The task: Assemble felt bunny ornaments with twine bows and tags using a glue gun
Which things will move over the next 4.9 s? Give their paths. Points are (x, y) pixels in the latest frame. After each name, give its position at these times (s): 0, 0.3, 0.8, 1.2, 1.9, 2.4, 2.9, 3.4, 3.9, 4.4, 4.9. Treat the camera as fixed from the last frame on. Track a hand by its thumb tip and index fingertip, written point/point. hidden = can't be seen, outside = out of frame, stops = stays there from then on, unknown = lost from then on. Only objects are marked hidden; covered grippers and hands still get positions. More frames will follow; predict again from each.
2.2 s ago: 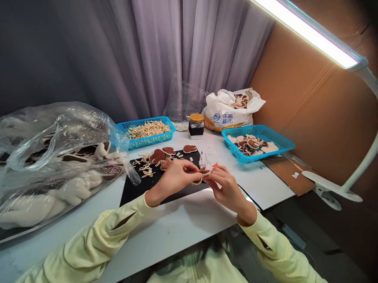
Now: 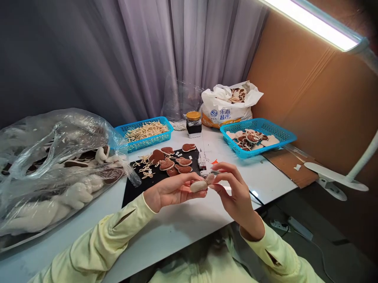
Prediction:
brown and white felt bunny: (201, 185) (202, 187) (199, 179) (201, 183) (202, 190) (201, 183) (205, 186) (203, 180) (199, 182) (183, 177) (181, 205)
left hand: (204, 182)/(204, 183) (205, 182)/(205, 182) (199, 175)/(206, 177) (203, 180)/(208, 182) (206, 184)/(206, 189) (200, 173)/(209, 182) (211, 179)/(205, 188) (207, 172)/(201, 182) (199, 178)/(195, 188) (183, 183)/(188, 178) (187, 211)/(189, 203)
right hand: (215, 182)/(212, 184) (214, 180)/(212, 186) (218, 182)/(220, 189) (220, 174)/(224, 181) (220, 182)/(226, 189) (212, 187)/(213, 182) (215, 182)/(214, 187) (211, 200)/(200, 207) (218, 172)/(203, 167) (215, 198)/(207, 208) (193, 201)/(186, 210)

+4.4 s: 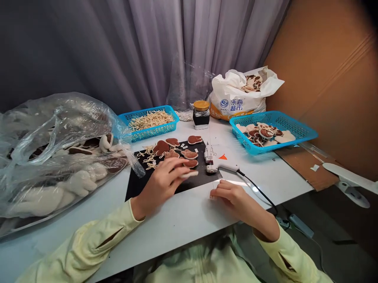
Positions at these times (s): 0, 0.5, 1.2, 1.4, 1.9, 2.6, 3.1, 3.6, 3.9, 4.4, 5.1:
brown and white felt bunny: (188, 171) (184, 200) (183, 202) (183, 201) (184, 201) (183, 199) (183, 197) (180, 197) (186, 197) (185, 197) (186, 194)
left hand: (188, 177)/(193, 172) (191, 207)/(193, 198) (183, 207)/(187, 207) (182, 205)/(187, 207) (183, 206)/(188, 205) (180, 202)/(186, 202) (181, 208)/(186, 207) (178, 204)/(184, 205) (181, 201)/(186, 204) (182, 199)/(186, 198) (184, 196)/(188, 197)
right hand: (220, 194)/(211, 203) (198, 196)/(190, 204) (193, 203)/(187, 214) (190, 204)/(184, 211) (192, 200)/(187, 210) (192, 201)/(185, 204) (189, 202)/(184, 212) (187, 201)/(184, 202) (187, 199)/(181, 201) (188, 198)/(181, 201) (209, 203)/(206, 212)

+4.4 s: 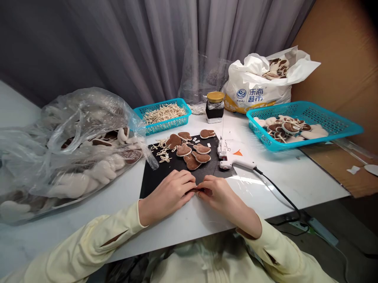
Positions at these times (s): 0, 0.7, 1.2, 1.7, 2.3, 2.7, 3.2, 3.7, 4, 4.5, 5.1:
brown and white felt bunny: (197, 189) (197, 187) (236, 211) (235, 222) (233, 229) (231, 226) (240, 269) (227, 192) (231, 205) (221, 183) (223, 190)
left hand: (194, 191)/(198, 190) (196, 188)/(200, 190) (235, 210)/(236, 211) (232, 217)/(230, 220) (231, 227)/(233, 229) (228, 226)/(235, 228) (233, 264)/(243, 272) (225, 192)/(230, 193) (226, 204)/(226, 205) (222, 190)/(226, 191) (227, 196)/(227, 197)
right hand: (200, 191)/(193, 193) (222, 198)/(219, 206) (245, 244)/(236, 251) (237, 182)/(243, 195) (237, 166)/(241, 180) (254, 157)/(250, 173) (239, 181)/(234, 195) (225, 220)/(228, 240) (244, 210)/(241, 226) (237, 205)/(227, 216) (235, 194)/(233, 209)

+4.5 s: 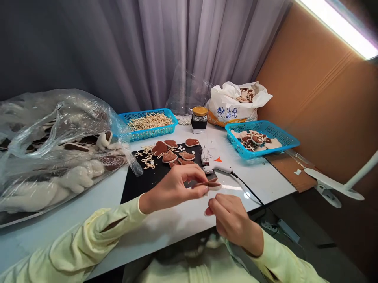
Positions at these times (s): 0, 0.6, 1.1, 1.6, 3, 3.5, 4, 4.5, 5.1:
brown and white felt bunny: (204, 183) (207, 190) (204, 187) (202, 190) (196, 171) (196, 176) (196, 176) (199, 176) (200, 177)
left hand: (206, 189)/(209, 190) (210, 194)/(210, 195) (208, 184)/(212, 190) (208, 195)/(209, 198) (197, 168)/(201, 174) (206, 178)/(204, 182) (203, 179)/(204, 173) (204, 180)/(203, 171) (207, 179)/(209, 185)
right hand: (218, 202)/(210, 213) (216, 192)/(215, 206) (218, 195)/(216, 209) (211, 177)/(212, 187) (207, 175)/(199, 175) (201, 174)/(207, 182) (202, 172)/(205, 179) (201, 171)/(207, 178) (205, 170)/(207, 176)

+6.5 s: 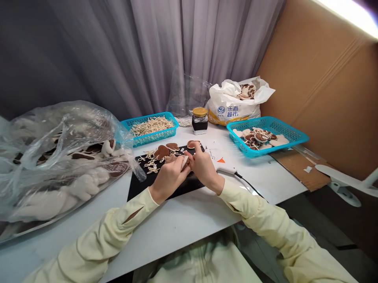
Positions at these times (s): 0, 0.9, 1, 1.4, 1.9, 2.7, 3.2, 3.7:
brown and white felt bunny: (184, 163) (179, 164) (179, 164) (178, 164) (178, 165) (179, 165) (174, 160) (177, 158)
left hand: (188, 162)/(185, 168) (176, 164)/(179, 169) (174, 164)/(178, 168) (175, 167)/(180, 169) (177, 168)/(180, 170) (182, 169)/(182, 170) (178, 160)/(178, 161) (180, 160)/(175, 165)
right hand: (186, 153)/(187, 149) (182, 153)/(190, 162) (182, 151)/(190, 162) (182, 150)/(192, 163) (182, 153)/(194, 165) (179, 152)/(180, 153) (179, 149)/(179, 145) (180, 152)/(181, 145)

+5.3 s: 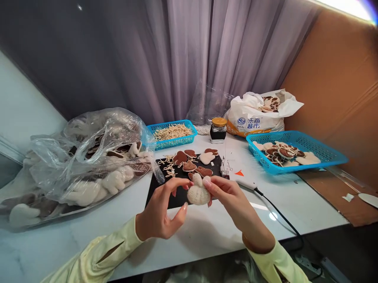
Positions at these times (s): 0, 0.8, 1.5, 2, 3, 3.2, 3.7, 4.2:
brown and white felt bunny: (198, 192) (216, 184) (200, 157) (193, 145) stops
brown and white felt bunny: (204, 171) (204, 171) (204, 171) (201, 170) (208, 203) stops
right hand: (205, 181)/(200, 192) (214, 184)/(213, 185) unknown

